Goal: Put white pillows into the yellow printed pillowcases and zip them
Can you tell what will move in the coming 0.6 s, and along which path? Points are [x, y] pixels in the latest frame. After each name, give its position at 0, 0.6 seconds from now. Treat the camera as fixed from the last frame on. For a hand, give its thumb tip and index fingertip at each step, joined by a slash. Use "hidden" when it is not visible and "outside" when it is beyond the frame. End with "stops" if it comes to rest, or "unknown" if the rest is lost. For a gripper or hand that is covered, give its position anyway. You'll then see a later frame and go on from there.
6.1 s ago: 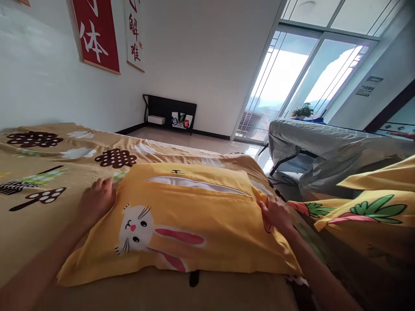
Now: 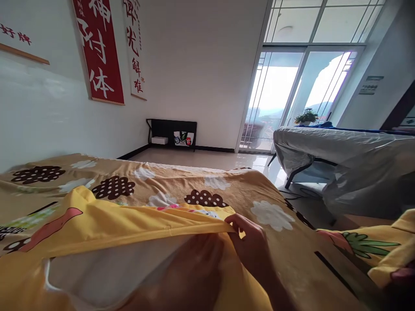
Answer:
pillow in yellow rabbit-print pillowcase: [133, 255] [129, 266]
left hand: [222, 272]/[224, 249] [225, 279]/[216, 277]
right hand: [231, 227]/[225, 228] [230, 238]/[220, 232]

